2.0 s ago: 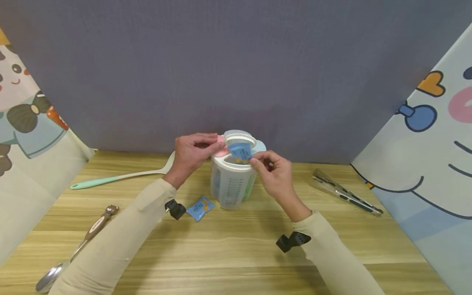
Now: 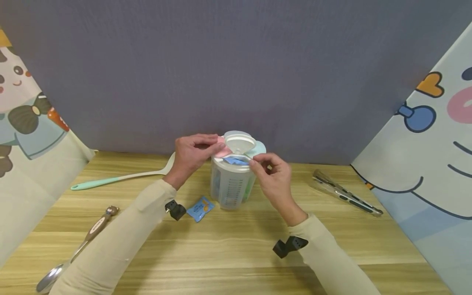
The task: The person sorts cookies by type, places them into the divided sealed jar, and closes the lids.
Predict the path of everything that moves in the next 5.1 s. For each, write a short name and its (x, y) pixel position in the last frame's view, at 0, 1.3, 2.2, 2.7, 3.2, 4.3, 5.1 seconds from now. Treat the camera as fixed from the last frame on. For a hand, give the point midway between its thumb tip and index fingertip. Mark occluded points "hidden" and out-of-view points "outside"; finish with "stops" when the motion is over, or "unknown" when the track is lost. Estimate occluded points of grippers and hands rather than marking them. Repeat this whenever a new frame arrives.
blue cookie packet: (200, 209) (199, 210) (201, 212) (213, 230) (218, 233) (222, 236) (245, 183)
right hand: (255, 161) (201, 214) (202, 221) (215, 239) (221, 221) (229, 230) (259, 174)

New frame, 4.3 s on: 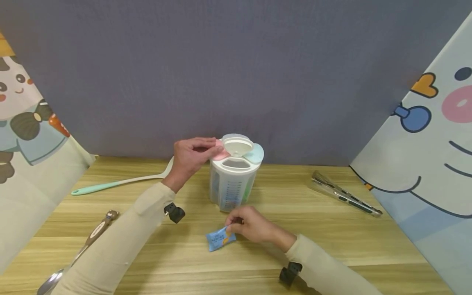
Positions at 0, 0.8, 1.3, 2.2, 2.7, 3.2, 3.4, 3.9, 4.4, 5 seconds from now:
blue cookie packet: (221, 238) (242, 184) (255, 154) (246, 158) hidden hidden hidden hidden hidden hidden
white flip lid of the divided jar: (238, 147) (238, 147) (238, 147) (238, 147) (238, 147) (238, 147) (238, 148) (238, 152) (237, 157) (236, 162)
right hand: (228, 232) (256, 175) (271, 149) (257, 147) (258, 144) (258, 145) (257, 148) (257, 153) (257, 157) (253, 161)

